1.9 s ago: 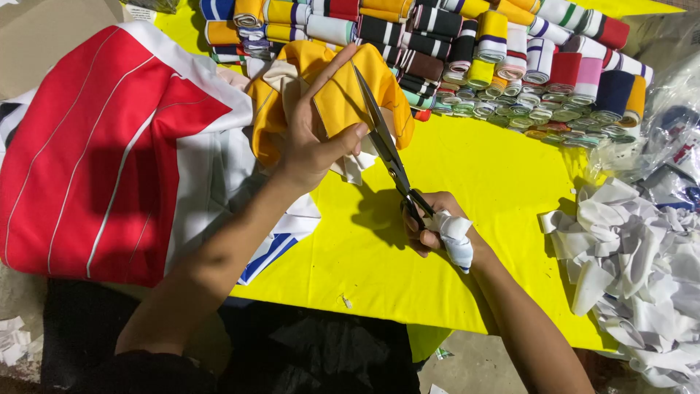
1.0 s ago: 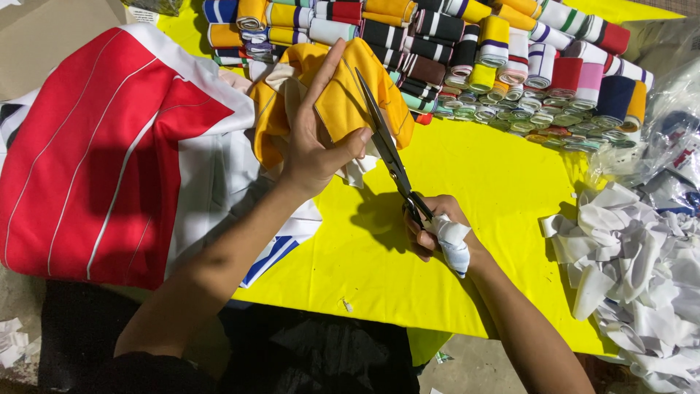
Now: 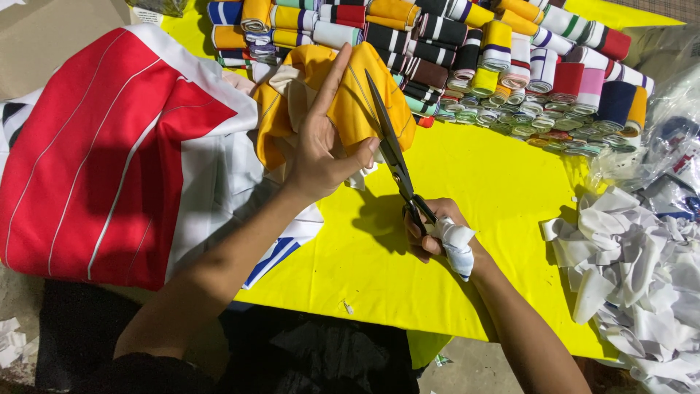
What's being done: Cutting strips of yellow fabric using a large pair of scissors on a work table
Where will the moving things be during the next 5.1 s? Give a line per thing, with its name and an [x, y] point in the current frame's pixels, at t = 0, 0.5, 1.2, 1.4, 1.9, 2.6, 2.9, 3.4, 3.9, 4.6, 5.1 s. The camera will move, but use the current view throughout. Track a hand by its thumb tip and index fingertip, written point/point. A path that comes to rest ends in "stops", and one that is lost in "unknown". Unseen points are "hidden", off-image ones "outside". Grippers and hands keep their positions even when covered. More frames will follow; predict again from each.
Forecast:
left hand: [378, 138]/[344, 51] [379, 138]/[340, 48] [380, 144]/[344, 50] [380, 144]/[344, 52] [382, 149]/[344, 51] stops
right hand: [427, 244]/[424, 236] [409, 221]/[427, 237] [423, 243]/[424, 235] [405, 235]/[429, 237] [422, 244]/[422, 236] [407, 232]/[428, 239] [419, 241]/[422, 236] [404, 221]/[424, 236] [403, 223]/[423, 234] [403, 220]/[422, 236] [400, 234]/[421, 236]

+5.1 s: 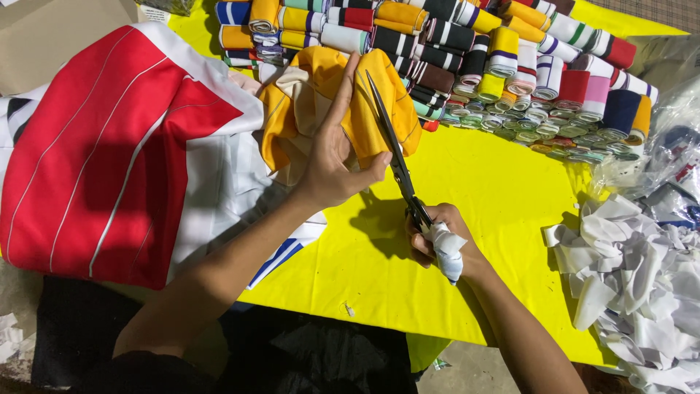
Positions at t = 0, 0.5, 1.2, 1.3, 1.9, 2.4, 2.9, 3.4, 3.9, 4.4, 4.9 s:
left hand: [389, 154]/[352, 58] [382, 132]/[352, 57] [381, 137]/[350, 57] [382, 139]/[349, 54] [384, 147]/[348, 53] [385, 150]/[351, 53] [384, 147]/[357, 58] [384, 142]/[355, 55] [381, 142]/[344, 48] [381, 142]/[344, 46] [384, 147]/[348, 53]
right hand: [403, 237]/[424, 240] [409, 225]/[424, 239] [406, 237]/[426, 241] [407, 224]/[421, 239] [406, 235]/[428, 242] stops

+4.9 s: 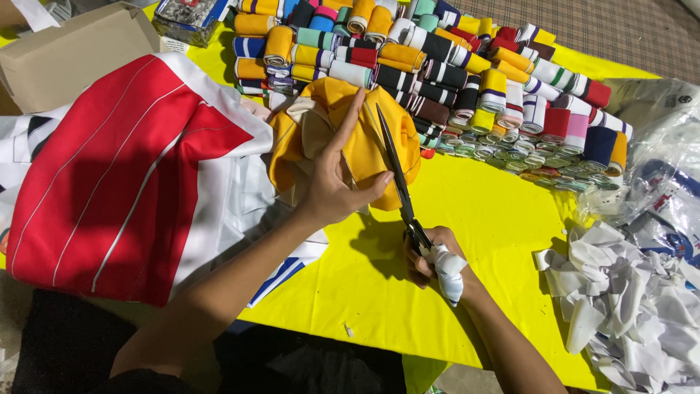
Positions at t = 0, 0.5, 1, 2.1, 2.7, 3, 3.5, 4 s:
left hand: [387, 173]/[356, 89] [393, 179]/[361, 90] [391, 179]/[358, 91] [375, 149]/[364, 95] [385, 163]/[360, 89] [385, 165]/[360, 90] [385, 166]/[362, 91] [389, 176]/[361, 92]

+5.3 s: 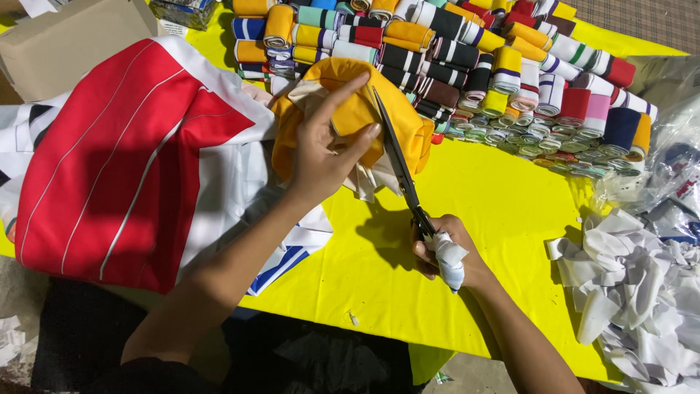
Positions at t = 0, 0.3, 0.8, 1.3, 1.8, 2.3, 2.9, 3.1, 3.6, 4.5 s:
left hand: [375, 129]/[364, 81] [383, 141]/[365, 78] [389, 146]/[364, 75] [394, 153]/[363, 73] [395, 156]/[364, 75] [393, 149]/[352, 64] [374, 125]/[353, 63] [374, 128]/[349, 61] [376, 133]/[350, 66] [380, 143]/[351, 66]
right hand: [409, 242]/[426, 253] [412, 236]/[425, 250] [412, 230]/[424, 249] [411, 236]/[427, 250] [409, 243]/[426, 250] [408, 229]/[417, 236] [405, 222]/[415, 237] [404, 226]/[413, 237] [401, 227]/[414, 240] [401, 231]/[418, 241]

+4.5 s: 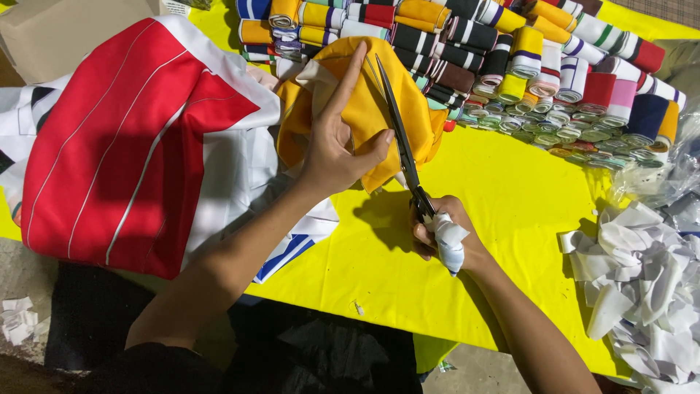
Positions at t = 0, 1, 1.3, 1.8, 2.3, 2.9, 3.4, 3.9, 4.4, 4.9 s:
left hand: [389, 132]/[361, 49] [385, 119]/[361, 48] [388, 124]/[360, 47] [390, 126]/[363, 47] [395, 135]/[364, 48] [388, 128]/[362, 46] [384, 114]/[338, 37] [391, 122]/[358, 50] [395, 131]/[361, 52] [396, 134]/[363, 50]

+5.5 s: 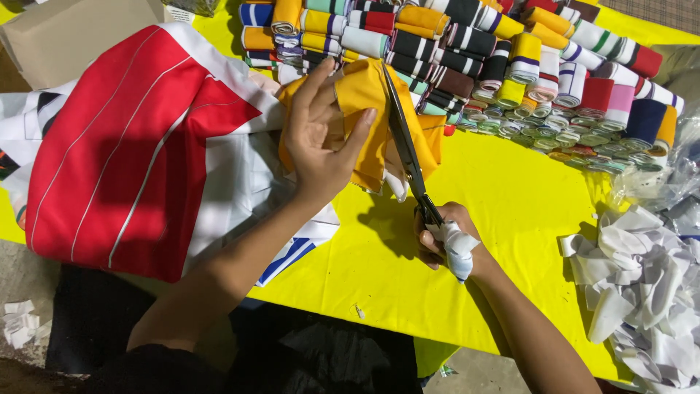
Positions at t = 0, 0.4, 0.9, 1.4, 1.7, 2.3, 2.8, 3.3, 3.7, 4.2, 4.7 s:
left hand: [373, 115]/[329, 68] [366, 108]/[361, 52] [379, 113]/[358, 58] [389, 135]/[366, 55] [391, 136]/[367, 54] [391, 136]/[364, 56] [394, 140]/[364, 55] [398, 147]/[367, 60] stops
right hand: [415, 230]/[434, 242] [412, 239]/[440, 250] [421, 226]/[429, 241] [430, 247]/[426, 249] [411, 242]/[432, 248] [411, 228]/[429, 245] [411, 229]/[424, 242] [414, 240]/[431, 242] [407, 235]/[430, 243] [416, 225]/[436, 242] [412, 235]/[431, 242]

